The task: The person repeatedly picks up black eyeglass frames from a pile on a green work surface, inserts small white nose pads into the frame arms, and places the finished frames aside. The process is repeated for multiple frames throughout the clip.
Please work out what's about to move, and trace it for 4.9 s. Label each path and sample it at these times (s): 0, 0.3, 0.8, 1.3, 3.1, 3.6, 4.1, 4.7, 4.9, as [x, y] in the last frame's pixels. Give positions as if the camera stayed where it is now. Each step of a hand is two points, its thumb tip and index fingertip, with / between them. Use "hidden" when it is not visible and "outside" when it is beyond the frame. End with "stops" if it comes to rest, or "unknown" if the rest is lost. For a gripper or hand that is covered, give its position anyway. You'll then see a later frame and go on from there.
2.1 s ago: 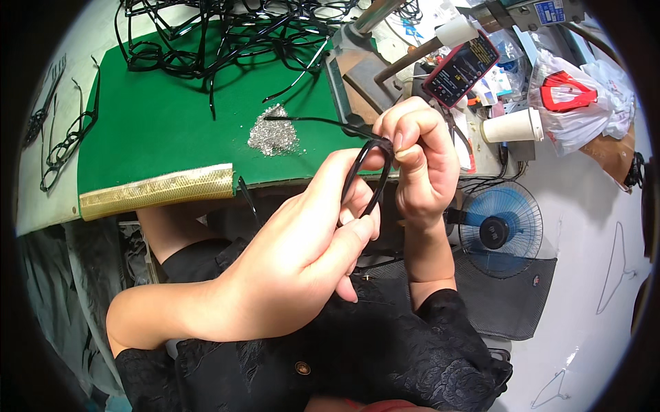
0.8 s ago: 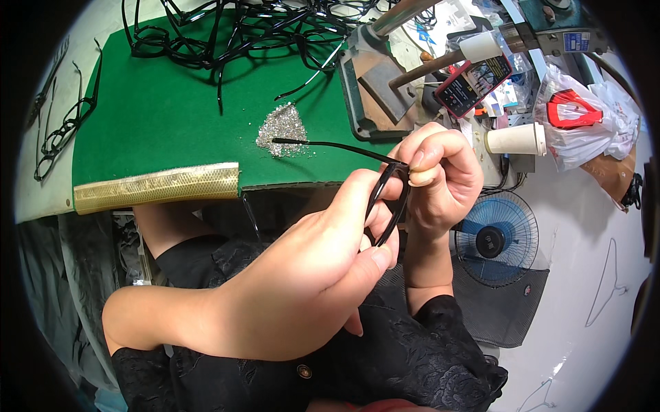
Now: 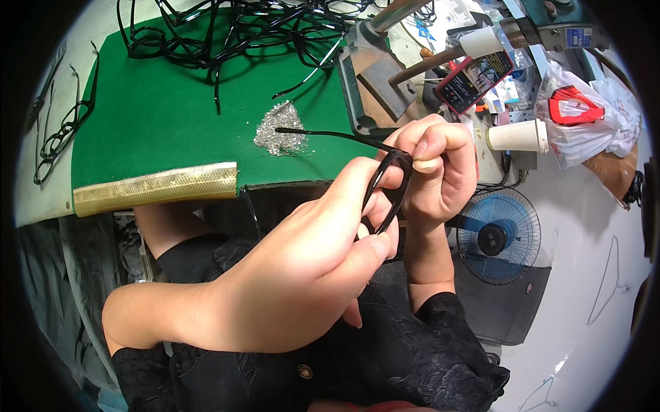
black eyeglass frame: [384, 198] [383, 204] [383, 205] [382, 206] [485, 88] [488, 105] [479, 93] [471, 55] [455, 75]
left hand: [390, 241]/[392, 187] [383, 247]/[382, 189] [393, 245]/[400, 189] [387, 246]/[398, 192] [503, 55]/[495, 50] [504, 64]/[498, 57] [499, 68]/[487, 60] [504, 39]/[492, 25] [444, 108]/[453, 87]
right hand: [428, 155]/[414, 146] [417, 152]/[412, 150] [430, 160]/[417, 153] [426, 169]/[417, 155] [506, 137]/[487, 124] unknown

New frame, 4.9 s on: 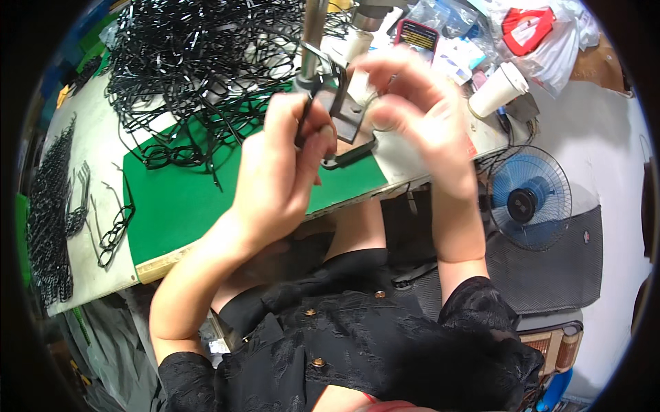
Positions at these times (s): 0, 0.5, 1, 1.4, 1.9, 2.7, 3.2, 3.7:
black eyeglass frame: [315, 103] [314, 144] [209, 188] [118, 265] [146, 260] [158, 246] [169, 242] [181, 238]
left hand: [322, 130]/[317, 112] [310, 171]/[311, 147] [177, 226]/[195, 192] [86, 235]/[76, 213] [111, 266]/[122, 218] [175, 250]/[168, 227] [179, 240]/[158, 201] [194, 239]/[177, 203]
right hand: [385, 93]/[377, 64] [329, 122]/[322, 120] [313, 223]/[302, 195] [328, 192]/[321, 182] [333, 194]/[329, 175] [323, 189]/[315, 182] [322, 182]/[312, 180] [320, 188]/[320, 183]

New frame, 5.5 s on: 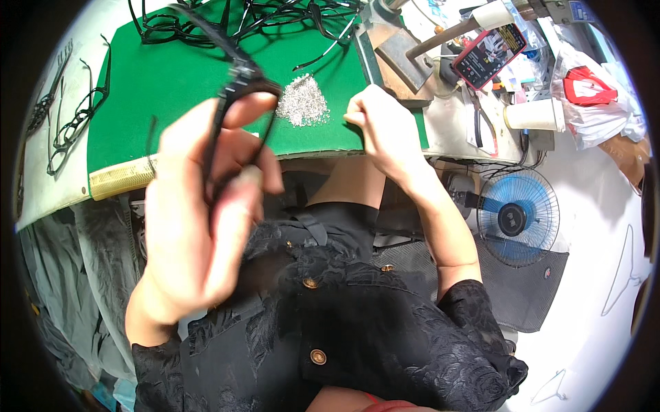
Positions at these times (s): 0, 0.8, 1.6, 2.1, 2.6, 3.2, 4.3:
black eyeglass frame: [229, 154] [424, 182] [420, 185] [424, 184] [420, 183] [417, 185] [489, 42]
left hand: [242, 178]/[237, 87] [414, 223]/[422, 157] [419, 233]/[428, 173] [424, 227]/[435, 176] [419, 227]/[431, 175] [422, 225]/[430, 175] [518, 25]/[509, 20]
right hand: [351, 113]/[358, 114] [461, 138]/[453, 131] [450, 135]/[445, 130] [455, 138]/[452, 134] [460, 145]/[450, 132] [461, 138]/[450, 133] [465, 110]/[461, 107]

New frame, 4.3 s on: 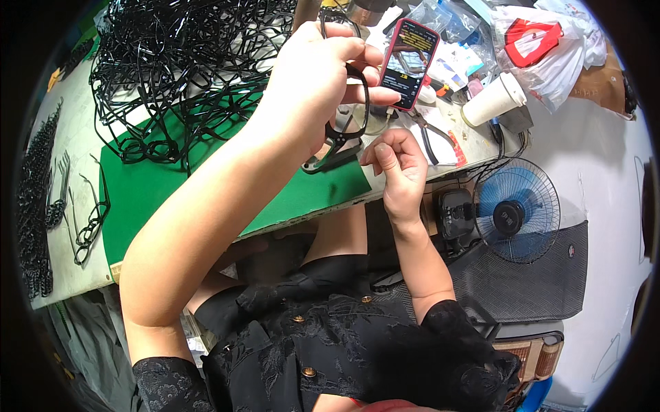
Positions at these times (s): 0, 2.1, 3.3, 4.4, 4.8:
black eyeglass frame: [349, 77] [368, 87] [194, 209] [71, 240] [76, 239]
metal hand press lever: hidden [530, 5] outside stops
left hand: [364, 39]/[363, 37] [385, 60]/[370, 60] [242, 208]/[221, 184] [89, 214]/[78, 186] [131, 128]/[125, 124]
right hand: [377, 145]/[376, 144] [616, 75]/[569, 57] [235, 177]/[224, 159] [298, 187]/[293, 185] [305, 195]/[300, 189]

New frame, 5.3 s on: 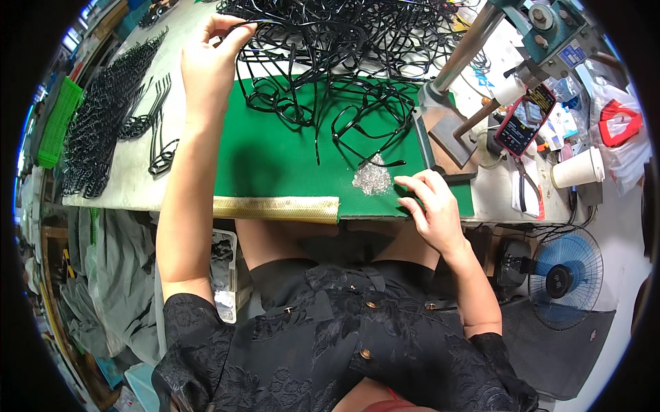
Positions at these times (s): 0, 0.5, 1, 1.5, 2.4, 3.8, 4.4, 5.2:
black eyeglass frame: [266, 29] [195, 134] [272, 177] [296, 196] [446, 238] [460, 236] [462, 233] [462, 231]
left hand: [250, 27]/[247, 25] [151, 76]/[180, 64] [279, 208]/[279, 166] [306, 208]/[309, 161] [443, 262]/[457, 221] [457, 262]/[466, 232] [456, 259]/[463, 221] [459, 256]/[468, 224]
right hand: [402, 202]/[401, 180] [415, 202]/[415, 192] [409, 194]/[410, 191] [404, 194]/[407, 190] [485, 202]/[474, 200] [491, 212]/[484, 204] [486, 204]/[482, 200] [487, 201]/[485, 200]

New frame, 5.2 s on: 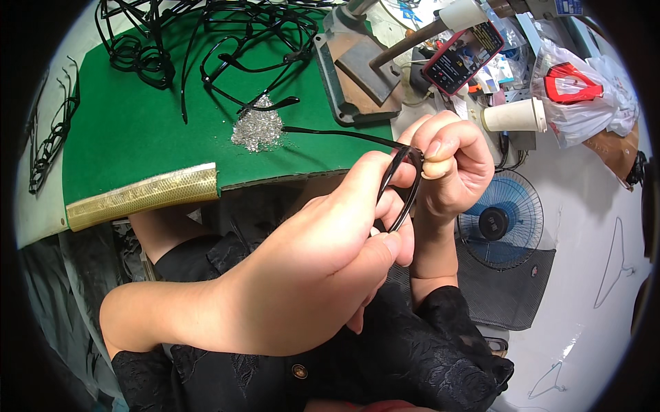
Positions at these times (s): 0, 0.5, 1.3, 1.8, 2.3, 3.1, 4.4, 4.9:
black eyeglass frame: [397, 198] [328, 147] [315, 147] [404, 183] [405, 187] [453, 55] [474, 76] [467, 71]
left hand: [400, 242]/[404, 186] [383, 157]/[369, 87] [386, 114]/[392, 69] [430, 199]/[430, 158] [432, 209]/[431, 167] [487, 29]/[464, 8] [494, 35]/[489, 32] [483, 35]/[479, 31]
right hand: [432, 153]/[427, 151] [329, 139]/[327, 135] [304, 131]/[311, 131] [465, 140]/[454, 132] [449, 138]/[446, 134] [462, 109]/[453, 107] unknown

